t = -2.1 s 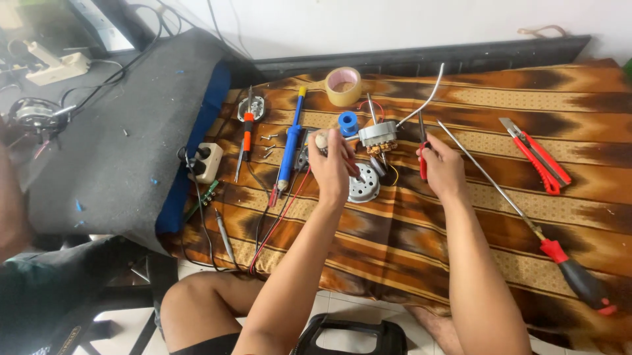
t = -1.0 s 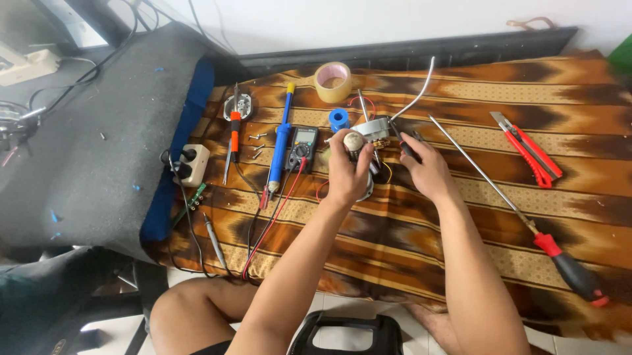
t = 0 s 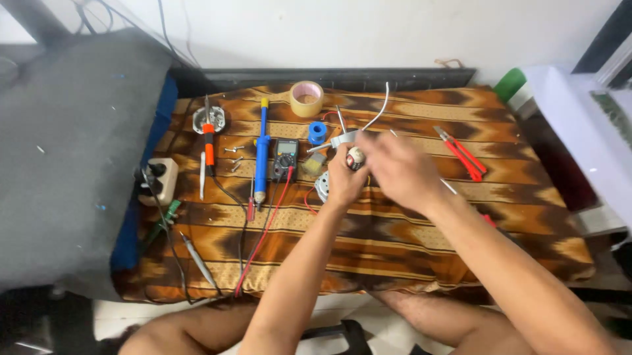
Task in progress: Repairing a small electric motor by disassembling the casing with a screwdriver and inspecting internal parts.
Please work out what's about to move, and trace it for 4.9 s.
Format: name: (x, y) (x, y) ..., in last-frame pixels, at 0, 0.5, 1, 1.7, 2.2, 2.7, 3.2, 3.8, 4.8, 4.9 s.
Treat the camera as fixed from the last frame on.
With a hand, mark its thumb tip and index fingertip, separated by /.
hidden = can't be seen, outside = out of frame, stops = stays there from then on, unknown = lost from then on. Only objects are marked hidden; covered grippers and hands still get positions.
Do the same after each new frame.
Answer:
red and white screwdriver with dotted grip: (354, 159) (325, 154) (346, 157) (353, 161) (354, 155) (315, 145) (332, 150) (412, 145) (383, 146) (382, 146)
red-handled long-nose pliers: (401, 156) (400, 171) (392, 157) (418, 151) (385, 151) (396, 158) (404, 163) stops
round perforated metal motor cover: (326, 186) (326, 186) (326, 186) (326, 186) (326, 186) (326, 186) (326, 186) (344, 187) (312, 143) (312, 145)
left hand: (370, 161)/(359, 150) (343, 146)/(335, 146) (364, 156)/(354, 151) (370, 157)/(362, 154) (369, 160)/(360, 149) (329, 134)/(322, 134) (308, 134)/(325, 134) (352, 207)/(337, 173) (301, 138)/(303, 131) (309, 141)/(301, 131)
right hand: (397, 155)/(390, 135) (401, 188)/(404, 161) (396, 173)/(393, 146) (414, 150)/(418, 120) (385, 163)/(377, 134) (398, 173)/(406, 144) (341, 163)/(340, 140) (429, 130)/(416, 128) (379, 146)/(387, 129) (378, 147)/(385, 129)

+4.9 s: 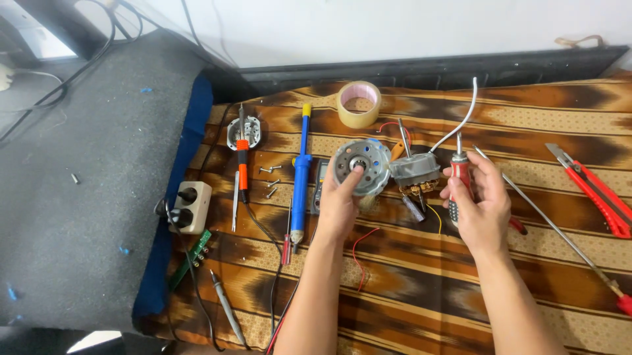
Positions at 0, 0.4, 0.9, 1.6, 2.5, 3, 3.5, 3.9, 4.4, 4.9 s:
red and white screwdriver with dotted grip: (459, 179) (459, 181) (465, 184) (424, 186) (498, 155) (452, 249) (444, 248) (425, 228) (403, 204) (399, 208)
red-handled long-nose pliers: (515, 224) (515, 224) (515, 224) (515, 224) (515, 224) (515, 224) (515, 224) (515, 224) (473, 206) (495, 230)
round perforated metal motor cover: (360, 168) (363, 168) (359, 167) (374, 163) (411, 246) (409, 242) (410, 243) (409, 249) stops
left hand: (357, 166)/(347, 148) (364, 168)/(356, 164) (360, 165)/(354, 154) (362, 162)/(359, 147) (438, 271)/(403, 220) (426, 269)/(387, 211) (431, 269)/(391, 212) (466, 251)/(434, 193) (429, 210)/(423, 202) (427, 212)/(418, 207)
right hand: (452, 180)/(466, 155) (452, 182)/(465, 156) (458, 178)/(458, 167) (429, 195)/(429, 175) (509, 159)/(508, 148) (457, 261)/(447, 240) (446, 253)/(437, 247) (410, 210)/(414, 183) (471, 236)/(479, 203) (483, 246)/(496, 209)

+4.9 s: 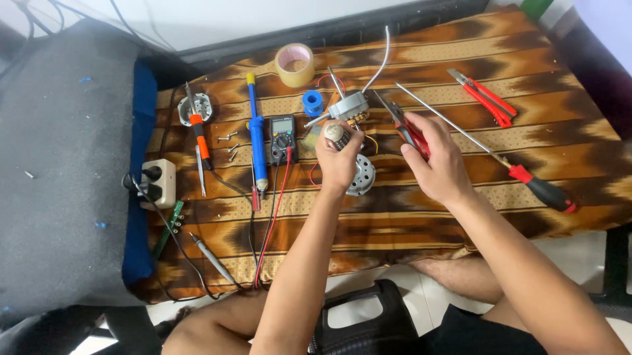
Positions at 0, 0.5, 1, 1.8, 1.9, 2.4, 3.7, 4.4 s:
red and white screwdriver with dotted grip: (338, 136) (337, 139) (335, 133) (342, 139) (327, 139) (319, 139) (315, 122) (417, 108)
red-handled long-nose pliers: (406, 128) (404, 132) (382, 139) (363, 123) (374, 124) (404, 129) (401, 131) (408, 128)
round perforated metal motor cover: (359, 175) (359, 175) (359, 175) (359, 175) (359, 175) (359, 175) (359, 175) (365, 157)
left hand: (360, 134)/(352, 132) (359, 135)/(351, 132) (350, 129)/(342, 129) (358, 133)/(348, 134) (347, 129)/(337, 134) (328, 127)/(321, 136) (307, 112)/(306, 110) (386, 173)/(358, 146)
right hand: (404, 147)/(406, 114) (404, 153)/(403, 118) (384, 154)/(376, 121) (370, 141)/(349, 103) (380, 142)/(361, 101) (413, 151)/(397, 112) (401, 141)/(401, 124) (454, 100)/(428, 95)

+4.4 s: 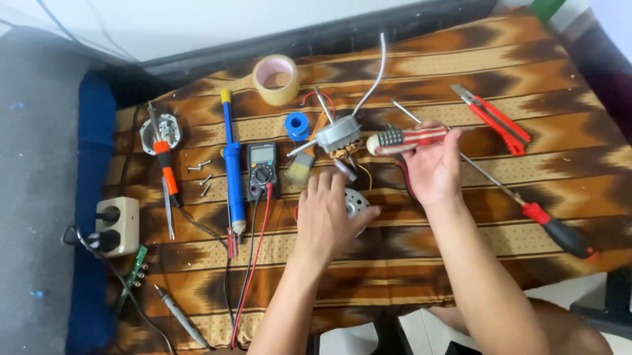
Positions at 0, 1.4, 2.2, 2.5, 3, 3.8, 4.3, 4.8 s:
red and white screwdriver with dotted grip: (413, 138) (332, 160) (340, 165) (331, 161) (341, 167) (338, 164) stops
round perforated metal motor cover: (353, 208) (294, 144) (302, 147) stops
left hand: (378, 216)/(345, 181) (293, 142)/(283, 130) (304, 150)/(298, 141) (304, 149)/(299, 143) (303, 148)/(294, 134) (305, 149)/(299, 135) (300, 148)/(294, 135) (308, 150)/(299, 135)
right hand: (456, 132)/(425, 123) (333, 175)/(332, 147) (342, 164)/(333, 149) (332, 165)/(324, 148) (344, 164)/(333, 151) (341, 165)/(331, 150) (332, 165)/(325, 149) (338, 164)/(329, 146)

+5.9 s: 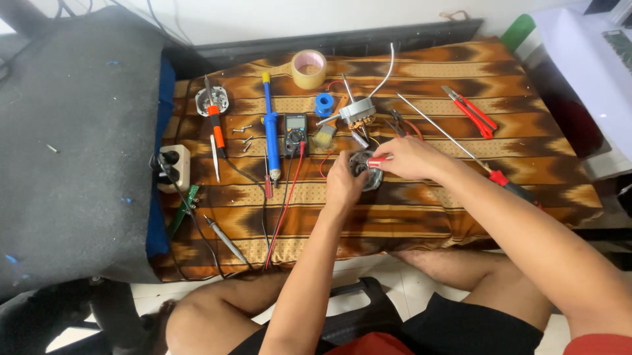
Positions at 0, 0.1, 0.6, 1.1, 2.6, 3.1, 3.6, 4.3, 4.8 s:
red and white screwdriver with dotted grip: (377, 162) (380, 160) (377, 155) (372, 156) (377, 159) (417, 161) (386, 173) (393, 174) (393, 174)
round perforated metal motor cover: (364, 171) (365, 169) (365, 165) (365, 165) (363, 162) (358, 159) (353, 174) (350, 173) (357, 182)
left hand: (369, 174)/(356, 155) (368, 171)/(355, 153) (370, 165)/(353, 155) (370, 165)/(354, 155) (366, 162)/(351, 155) (353, 169)/(357, 155) (362, 197)/(352, 173) (353, 192)/(347, 174) (353, 191)/(347, 178)
right hand: (375, 165)/(369, 159) (377, 163)/(371, 158) (378, 156)/(371, 155) (374, 158)/(371, 160) (379, 160)/(374, 156) (417, 171)/(421, 156) (388, 186)/(391, 166) (419, 171)/(425, 157) (407, 171)/(410, 163)

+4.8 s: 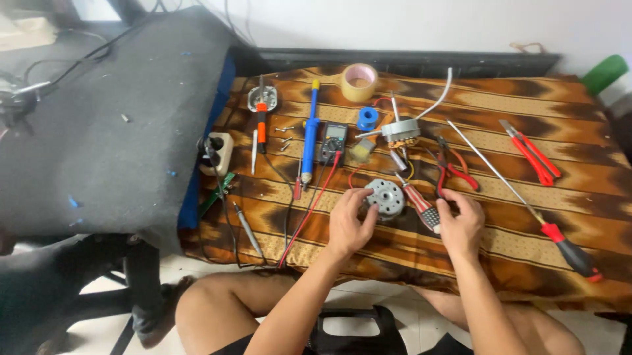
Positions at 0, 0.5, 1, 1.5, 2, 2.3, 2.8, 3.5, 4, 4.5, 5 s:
small thin red screwdriver: (298, 185) (298, 185) (293, 180) (283, 171) (354, 198) (357, 184) (364, 170) (371, 158) (383, 166) (396, 175) (398, 182)
left hand: (377, 207)/(374, 193) (345, 192)/(346, 186) (311, 186)/(298, 185) (287, 182)/(288, 178) (365, 201)/(360, 191) (361, 201)/(360, 186) (366, 178)/(355, 174) (363, 152)/(370, 173) (378, 158)/(379, 184) (412, 168)/(406, 188) (411, 170)/(396, 193)
right hand: (440, 199)/(444, 191) (439, 197)/(479, 173) (448, 188)/(467, 169) (448, 188)/(465, 169) (447, 188)/(465, 169) (447, 189)/(464, 169) (447, 188)/(465, 170) (448, 187)/(465, 168) (448, 187)/(465, 167) (445, 186)/(465, 167) (456, 173)/(461, 170)

